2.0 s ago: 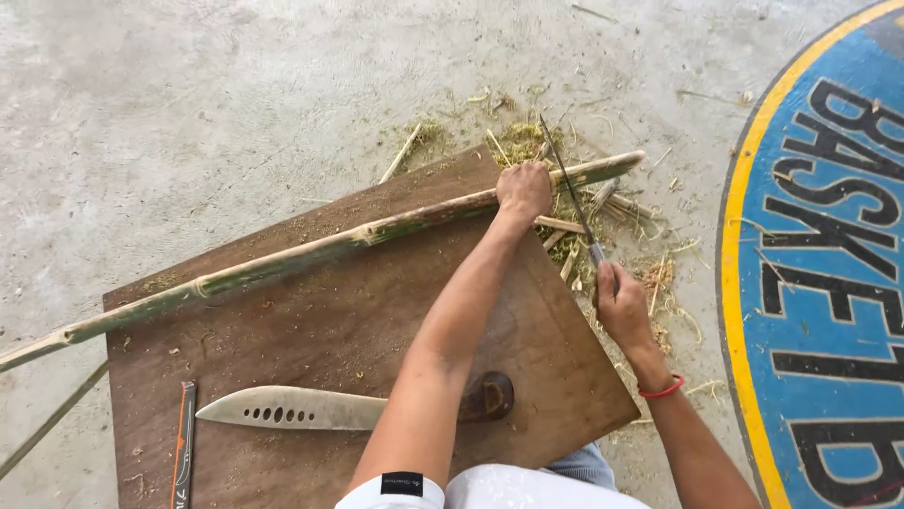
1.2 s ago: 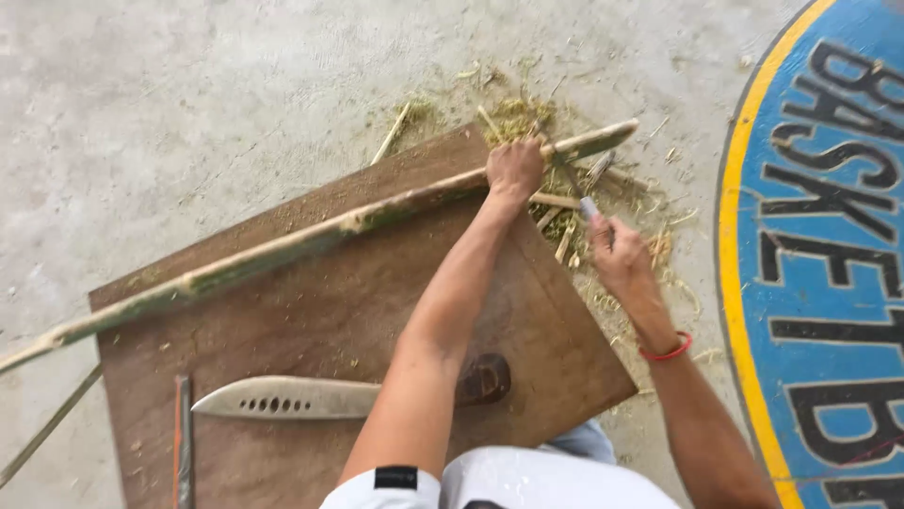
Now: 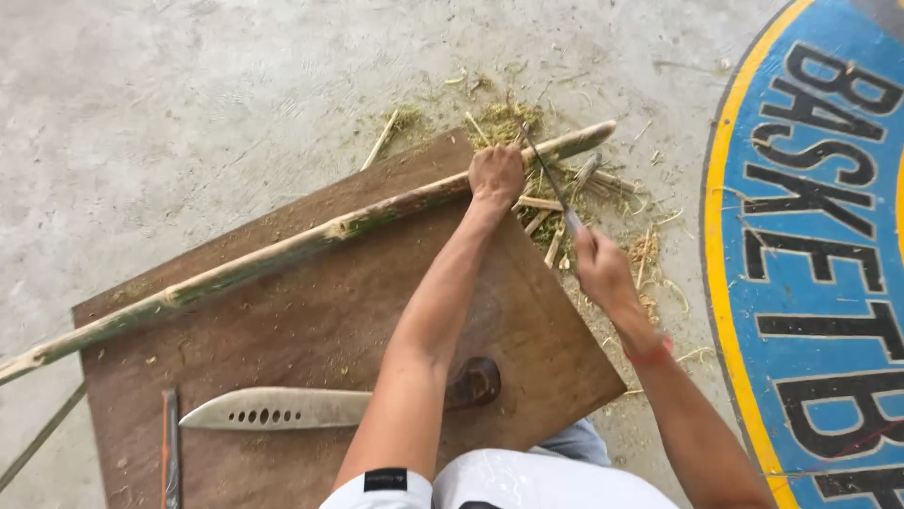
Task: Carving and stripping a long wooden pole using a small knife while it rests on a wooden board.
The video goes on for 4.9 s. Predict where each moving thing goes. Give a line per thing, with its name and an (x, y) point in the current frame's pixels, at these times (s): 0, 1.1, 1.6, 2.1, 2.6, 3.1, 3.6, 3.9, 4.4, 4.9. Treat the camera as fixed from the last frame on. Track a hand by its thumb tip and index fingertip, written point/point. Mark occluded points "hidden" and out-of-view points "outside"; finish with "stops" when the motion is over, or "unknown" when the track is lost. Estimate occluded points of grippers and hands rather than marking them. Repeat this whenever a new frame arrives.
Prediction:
thin hand saw with grey handle: (562, 202) (583, 229) (561, 200) (573, 223) (586, 246) (587, 250) (582, 239) (565, 209) (557, 197) (579, 234)
right hand: (582, 232)/(576, 253) (603, 258)/(597, 278) (580, 228)/(576, 249) (590, 253)/(584, 278) (601, 273)/(596, 295) (606, 289)/(595, 311) (599, 271)/(594, 293) (583, 242)/(581, 259) (575, 222)/(578, 240) (597, 268)/(591, 286)

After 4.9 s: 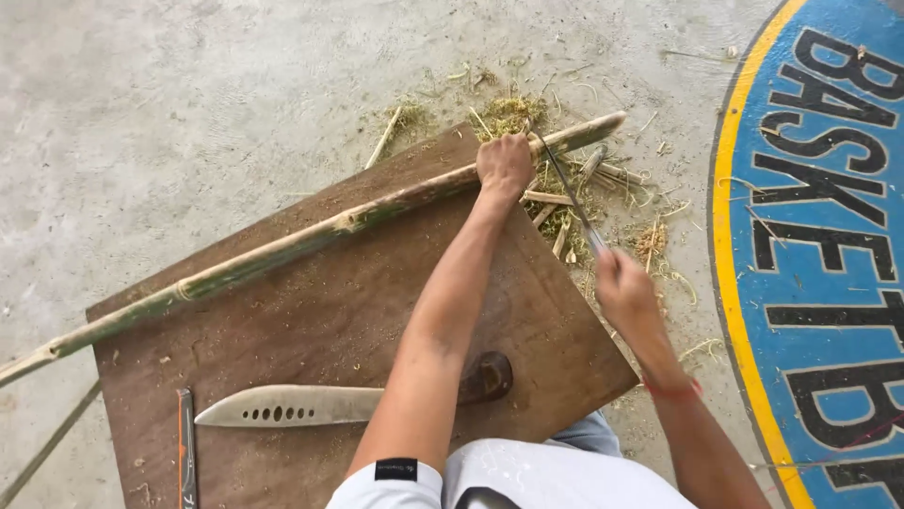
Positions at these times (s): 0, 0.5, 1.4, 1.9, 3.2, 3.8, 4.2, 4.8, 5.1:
long green bamboo pole: (346, 222) (346, 225) (346, 226) (341, 240) (349, 252) (356, 256) (354, 252) stops
thin hand saw with grey handle: (583, 219) (599, 239) (564, 178) (551, 169) (582, 209) (582, 214) (604, 248) (601, 247) (575, 203)
left hand: (514, 149)/(516, 161) (512, 149)/(513, 158) (522, 162)/(521, 160) (510, 143)/(506, 153) (530, 188)/(522, 176) (543, 186)/(521, 175) stops
right hand: (602, 252)/(597, 271) (622, 277)/(618, 300) (583, 209)/(575, 235) (573, 197)/(568, 219) (610, 239)/(601, 266) (601, 244)/(599, 268) (627, 280)/(623, 305) (623, 281)/(622, 300) (595, 237)/(593, 261)

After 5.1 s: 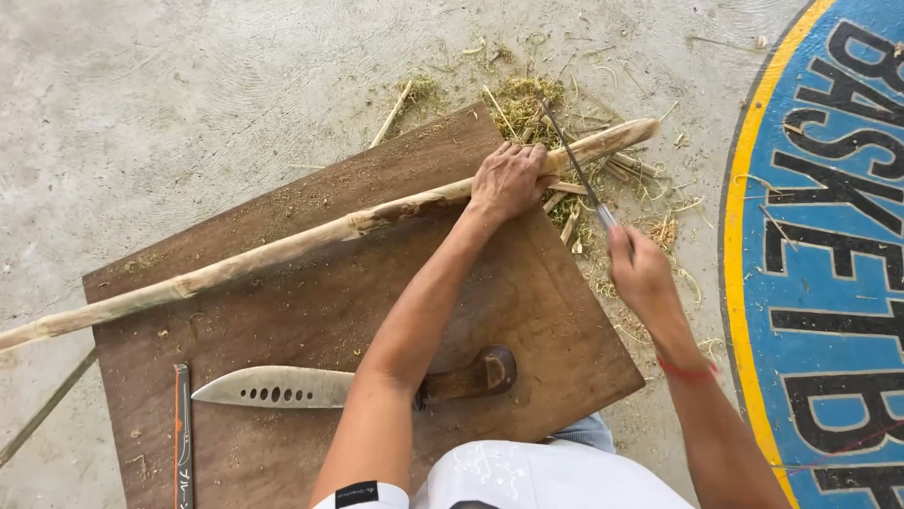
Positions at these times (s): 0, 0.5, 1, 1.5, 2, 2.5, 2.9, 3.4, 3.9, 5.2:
thin hand saw with grey handle: (593, 195) (583, 178) (580, 174) (580, 177) (581, 179) (589, 197) (620, 260) (625, 262) (626, 260) (578, 176)
right hand: (612, 233)/(607, 257) (605, 206)/(600, 233) (596, 211)/(591, 234) (596, 214)/(593, 238) (598, 209)/(595, 233) (606, 234)/(602, 252) (640, 295)/(633, 322) (648, 301)/(637, 327) (648, 304)/(637, 332) (592, 205)/(591, 219)

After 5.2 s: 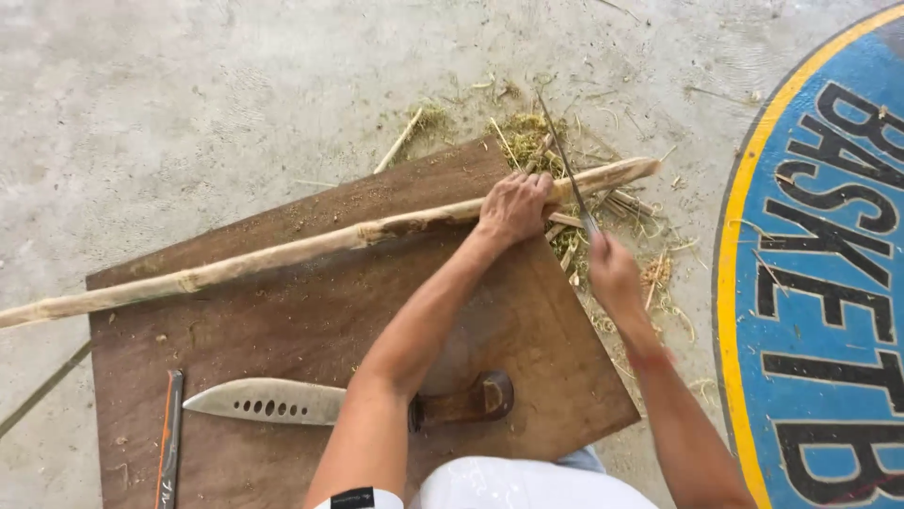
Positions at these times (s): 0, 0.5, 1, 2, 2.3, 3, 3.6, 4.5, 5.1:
long green bamboo pole: (366, 233) (364, 230) (359, 227) (369, 239) (370, 234) (362, 223) (371, 211) (372, 211) (368, 203)
thin hand saw with grey handle: (582, 206) (601, 243) (614, 268) (580, 183) (629, 289) (589, 211) (597, 227) (587, 192) (594, 219)
left hand: (547, 198)/(540, 190) (554, 198)/(542, 179) (553, 191)/(537, 181) (563, 199)/(545, 178) (564, 191)/(544, 189) (556, 200)/(544, 195) (563, 200)/(544, 190) (559, 201)/(545, 188) (542, 172)/(537, 178)
right hand: (595, 235)/(593, 249) (619, 277)/(612, 300) (637, 309)/(629, 333) (602, 213)/(590, 241) (652, 328)/(647, 350) (608, 245)/(601, 267) (613, 267)/(602, 290) (602, 226)/(595, 250) (609, 252)/(605, 275)

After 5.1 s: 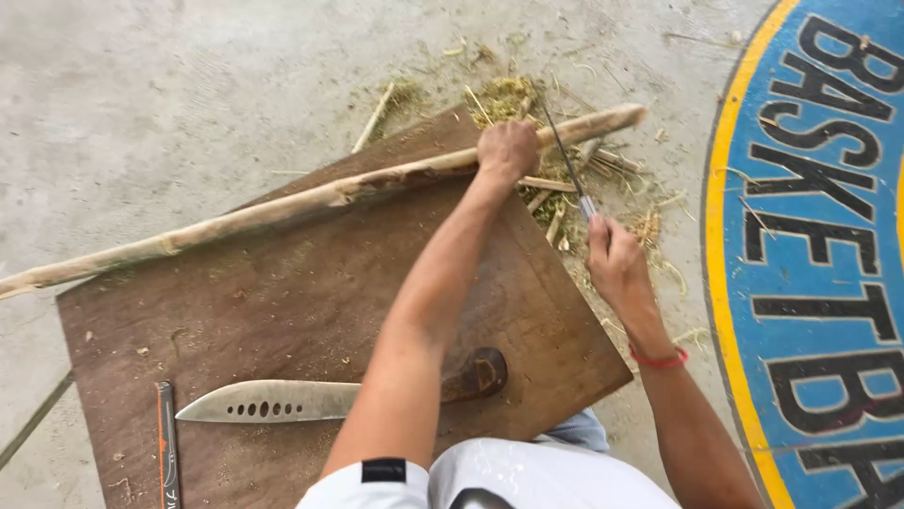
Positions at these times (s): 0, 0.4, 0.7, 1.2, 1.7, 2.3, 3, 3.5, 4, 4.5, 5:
thin hand saw with grey handle: (578, 185) (564, 157) (570, 163) (570, 163) (570, 162) (566, 160) (572, 174) (578, 182) (587, 175) (579, 168) (581, 161)
left hand: (522, 140)/(516, 147) (526, 141)/(517, 154) (528, 143)/(525, 160) (526, 139)/(526, 154) (522, 139)/(520, 159) (518, 147)/(521, 156) (521, 145)/(520, 152) (529, 165)/(523, 163) (547, 183)/(543, 182) (523, 175)/(509, 128) (400, 190)/(380, 177)
right hand: (596, 218)/(593, 242) (577, 189)/(572, 212) (586, 196)/(581, 220) (587, 196)/(580, 220) (585, 195)/(581, 220) (578, 194)/(571, 216) (588, 201)/(585, 218) (591, 215)/(585, 236) (601, 209)/(591, 236) (593, 204)/(585, 229) (597, 201)/(586, 228)

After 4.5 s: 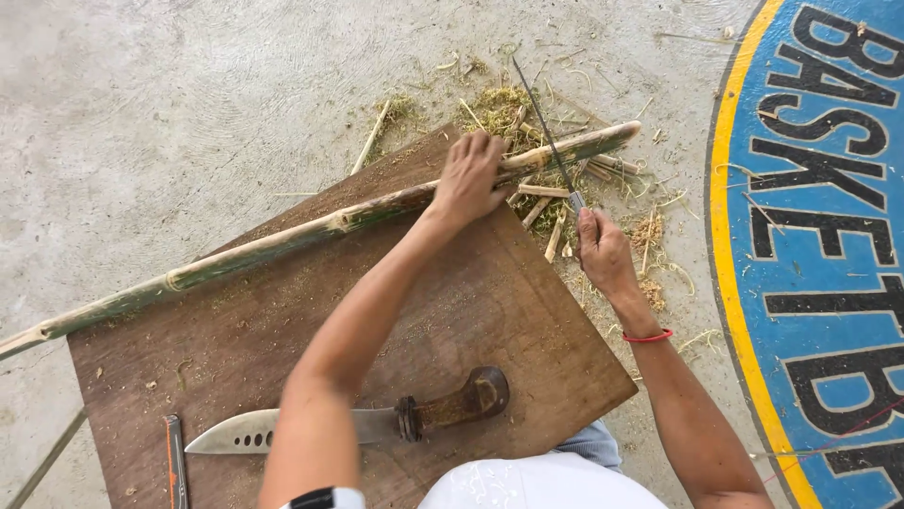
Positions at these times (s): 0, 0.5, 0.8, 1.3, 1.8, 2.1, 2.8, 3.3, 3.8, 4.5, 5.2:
long green bamboo pole: (340, 222) (336, 223) (339, 237) (327, 262) stops
thin hand saw with grey handle: (568, 181) (569, 174) (569, 189) (547, 188) (544, 182) (546, 182) (555, 214) (577, 243) (583, 256) (553, 207) (572, 239)
left hand: (514, 190)/(498, 146) (394, 212)/(373, 200) (394, 227)/(371, 215) (391, 248)/(362, 232) (480, 200)/(467, 166) (528, 184)/(493, 158) (526, 181)/(508, 180) (507, 179)/(510, 186) (506, 179)/(507, 183) (515, 180)/(510, 180) (514, 182)/(507, 182)
right hand: (584, 216)/(579, 240) (587, 213)/(579, 239) (589, 218)/(582, 244) (565, 217)/(562, 242) (563, 217)/(561, 238) (569, 215)/(562, 242) (576, 246)/(570, 270) (600, 280)/(599, 306) (606, 290)/(603, 319) (571, 236)/(574, 254) (595, 273)/(594, 296)

